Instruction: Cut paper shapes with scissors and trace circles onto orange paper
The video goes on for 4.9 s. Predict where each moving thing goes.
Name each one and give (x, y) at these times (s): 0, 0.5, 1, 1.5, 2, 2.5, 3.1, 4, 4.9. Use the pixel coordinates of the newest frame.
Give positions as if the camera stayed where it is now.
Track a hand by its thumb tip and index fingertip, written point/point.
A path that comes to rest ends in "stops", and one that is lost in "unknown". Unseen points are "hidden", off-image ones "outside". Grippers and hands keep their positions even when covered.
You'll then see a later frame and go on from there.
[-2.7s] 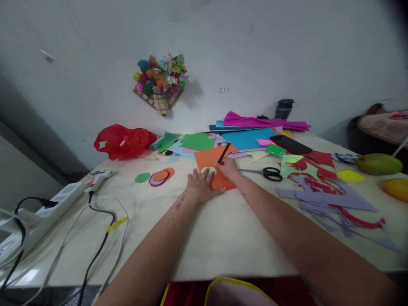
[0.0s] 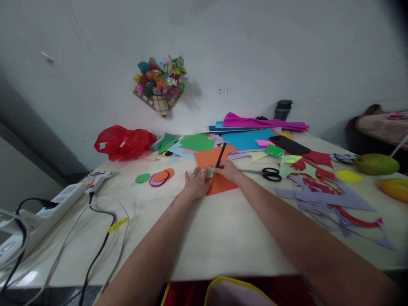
left hand: (213, 180)/(207, 166) (213, 180)/(210, 169) (213, 180)/(213, 173) unknown

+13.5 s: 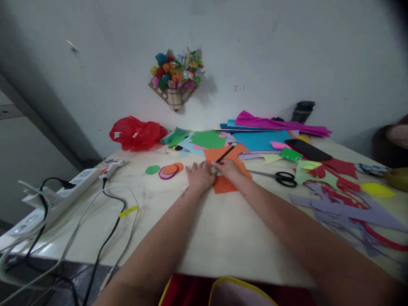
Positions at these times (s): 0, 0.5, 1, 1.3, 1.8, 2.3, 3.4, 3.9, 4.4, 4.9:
black pen: (225, 155) (224, 155) (224, 155) (223, 156) (223, 155) (223, 154) (241, 156) (238, 156) (243, 157) (247, 158)
pale green paper circle: (214, 170) (214, 170) (214, 170) (214, 170) (214, 170) (214, 170) (219, 169) (219, 155) (228, 160) (234, 164)
right hand: (212, 163)/(213, 166) (212, 163)/(213, 167) (211, 163)/(214, 168) (211, 163)/(214, 169) (211, 164)/(215, 170) (210, 165)/(214, 170) (232, 154)/(229, 152) (224, 152)/(224, 148) unknown

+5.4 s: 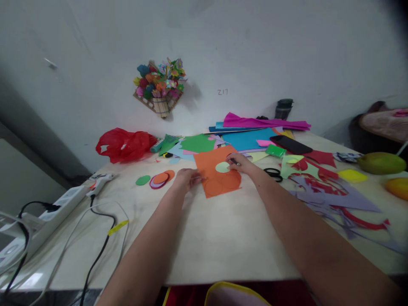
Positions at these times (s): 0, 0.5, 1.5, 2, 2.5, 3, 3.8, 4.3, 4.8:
black pen: (234, 161) (234, 161) (230, 162) (232, 158) (225, 169) (225, 171) (229, 165) (226, 166) (225, 167)
pale green paper circle: (222, 167) (222, 168) (224, 171) (215, 167) (214, 167) stops
orange paper sheet: (217, 172) (217, 172) (217, 171) (209, 168) stops
left hand: (198, 170)/(197, 168) (193, 167)/(190, 167) (198, 167)/(198, 170) (191, 170)/(192, 169) (205, 171)/(197, 162) (214, 180)/(204, 167) (214, 180)/(210, 171) (214, 180)/(211, 171) (221, 180)/(217, 171)
right hand: (228, 167)/(227, 164) (228, 168)/(226, 165) (229, 168)/(228, 164) (226, 158)/(227, 156) (218, 164)/(215, 161) (217, 169)/(215, 165) (221, 163)/(218, 159) (217, 164)/(214, 163) (217, 165)/(214, 164)

